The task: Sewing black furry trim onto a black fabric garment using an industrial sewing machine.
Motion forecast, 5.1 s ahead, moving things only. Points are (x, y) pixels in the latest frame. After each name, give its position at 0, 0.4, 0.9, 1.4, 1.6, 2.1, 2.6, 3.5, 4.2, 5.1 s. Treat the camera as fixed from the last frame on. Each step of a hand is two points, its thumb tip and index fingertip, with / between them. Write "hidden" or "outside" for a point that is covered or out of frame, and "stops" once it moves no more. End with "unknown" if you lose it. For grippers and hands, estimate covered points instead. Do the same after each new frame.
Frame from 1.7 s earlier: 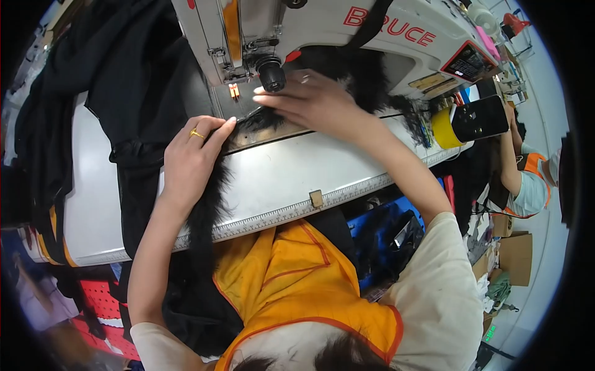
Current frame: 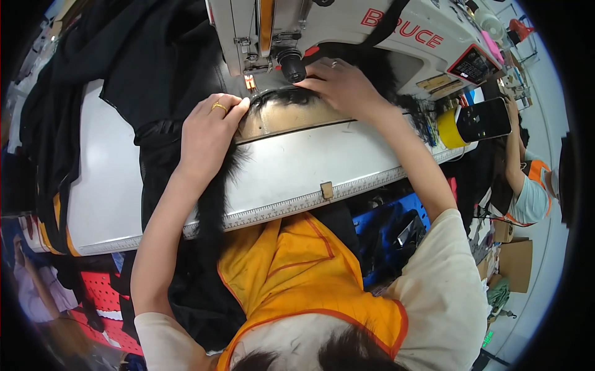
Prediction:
black fabric garment: (153, 65) (155, 55) (150, 52) (154, 47) (145, 53) (142, 49) (130, 33) (144, 38) (148, 49) (152, 47)
black furry trim strip: (221, 176) (218, 170) (212, 155) (215, 153) (212, 165) (206, 182) (223, 170) (210, 175) (207, 192) (209, 163)
left hand: (237, 113)/(243, 104) (242, 104)/(244, 97) (228, 104)/(234, 95) (231, 101)/(238, 91) (229, 102)/(235, 92) (170, 118)/(169, 95) (203, 110)/(196, 87) (226, 96)/(222, 75) (227, 125)/(233, 110) (238, 99)/(234, 97)
right hand: (314, 91)/(292, 82) (309, 85)/(290, 78) (313, 85)/(307, 81) (314, 84)/(302, 78) (309, 87)/(301, 78) (234, 176)/(200, 169) (144, 93)/(143, 77) (304, 103)/(289, 82) (278, 118)/(259, 101) (302, 87)/(289, 81)

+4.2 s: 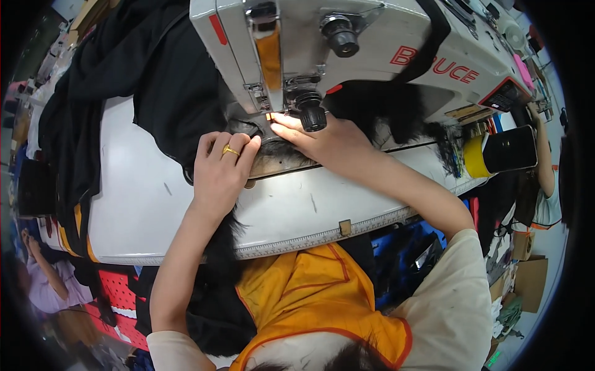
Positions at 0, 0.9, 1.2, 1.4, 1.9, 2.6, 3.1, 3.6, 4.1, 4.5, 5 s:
black fabric garment: (163, 74) (167, 70) (167, 73) (167, 71) (169, 72) (173, 66) (173, 65) (178, 67) (173, 64) (173, 68) (165, 66)
black furry trim strip: (226, 227) (228, 199) (229, 200) (230, 202) (225, 218) (225, 192) (221, 198) (224, 216) (218, 194) (222, 208) (213, 193)
left hand: (248, 154)/(254, 140) (260, 125)/(255, 123) (262, 128)/(260, 121) (259, 126)/(258, 118) (253, 149)/(256, 136) (260, 121)/(258, 116) (256, 121)/(253, 115) (250, 152)/(255, 142) (242, 135)/(250, 120) (253, 144)/(258, 130) (233, 130)/(238, 118)
right hand: (300, 146)/(281, 128) (326, 114)/(313, 107) (327, 116)/(311, 108) (328, 117)/(313, 109) (314, 128)/(301, 121) (335, 105)/(319, 95) (336, 105)/(315, 97) (322, 128)/(292, 119) (322, 123)/(314, 112) (325, 128)/(296, 121) (314, 123)/(315, 123)

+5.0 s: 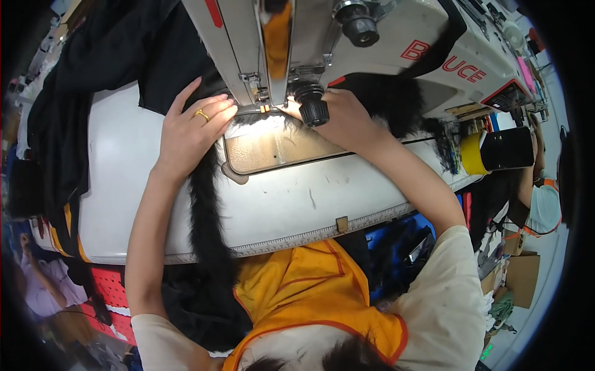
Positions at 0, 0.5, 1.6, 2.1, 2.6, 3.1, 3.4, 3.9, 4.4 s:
black fabric garment: (153, 56) (142, 53) (160, 61) (164, 50) (170, 50) (164, 52) (157, 53) (151, 46) (154, 43)
black furry trim strip: (205, 190) (204, 184) (213, 211) (222, 197) (225, 199) (223, 204) (240, 212) (226, 199) (226, 190)
left hand: (225, 122)/(229, 110) (221, 122)/(227, 109) (241, 131)/(246, 123) (245, 121)/(254, 111) (251, 117)/(256, 109) (245, 138)/(261, 125) (262, 156)/(270, 138) (247, 126)/(254, 115) (242, 110)/(246, 107)
right hand: (309, 116)/(310, 115) (307, 118)/(308, 120) (320, 111)/(298, 102) (332, 110)/(319, 98) (332, 108)/(320, 98) (356, 115)/(330, 105) (311, 134)/(283, 116) (331, 111)/(332, 110) (321, 99)/(309, 89)

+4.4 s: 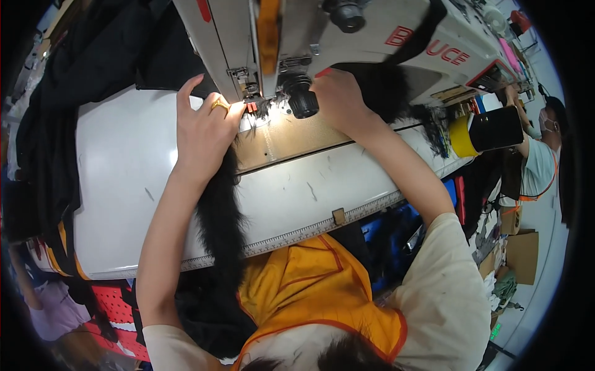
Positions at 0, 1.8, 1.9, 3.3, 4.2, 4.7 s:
black fabric garment: (139, 51) (130, 58) (129, 57) hidden (78, 49) (141, 53)
black furry trim strip: (220, 195) (227, 189) (227, 188) (279, 82) (189, 189) (227, 178)
left hand: (231, 112)/(235, 109) (234, 134)/(243, 121) (235, 134)/(244, 121) (194, 113)/(191, 104) (197, 113)/(197, 105) (230, 118)/(236, 108)
right hand: (309, 96)/(296, 87) (319, 110)/(305, 101) (319, 109)/(302, 99) (213, 114)/(215, 101) unknown

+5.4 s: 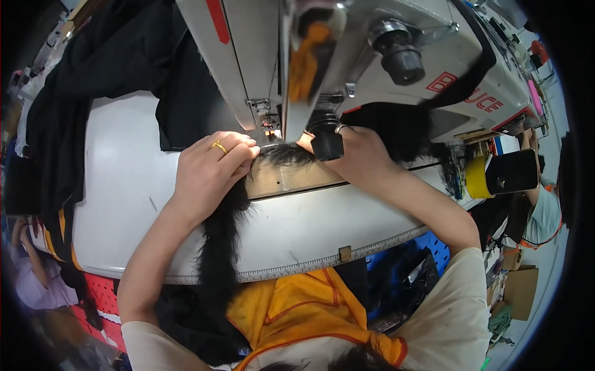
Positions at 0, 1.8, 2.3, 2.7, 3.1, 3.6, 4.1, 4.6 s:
black fabric garment: (153, 70) (157, 69) (166, 71) (165, 68) (159, 72) (81, 44) stops
left hand: (247, 154)/(246, 152) (242, 163)/(249, 151) (246, 146)/(256, 134) (252, 151)/(259, 141) (244, 160)/(249, 151) (261, 261)/(262, 243) (255, 275)/(259, 260) (232, 288)/(240, 276)
right hand: (324, 148)/(313, 137) (312, 151)/(284, 133) (335, 128)/(334, 128) (335, 136)/(327, 129) (314, 151)/(313, 140) (356, 230)/(338, 213) (359, 238)/(345, 225) (351, 237)/(339, 219)

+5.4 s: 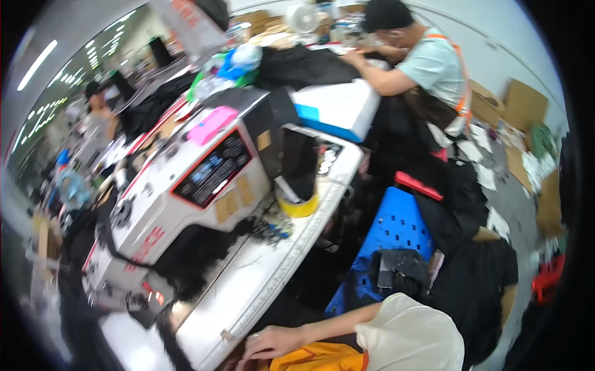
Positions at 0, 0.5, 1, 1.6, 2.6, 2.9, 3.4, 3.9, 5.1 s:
small metal bobbin case: hidden hidden hidden hidden (180, 296) (180, 311) (185, 302) (179, 298) hidden
left hand: (246, 353)/(245, 341) (183, 310)/(172, 295) (124, 187)/(120, 188) (114, 201)/(110, 200) (167, 296)/(171, 290) (167, 306)/(168, 287) (178, 304)/(169, 284) (175, 300)/(169, 285) (261, 325)/(268, 312)
right hand: (255, 357)/(247, 356) (242, 300)/(225, 290) (152, 198)/(135, 193) (157, 221)/(133, 200) (192, 309)/(183, 299) (183, 317)/(190, 314) (189, 303)/(192, 293) (187, 303)/(184, 290) (111, 205)/(123, 195)

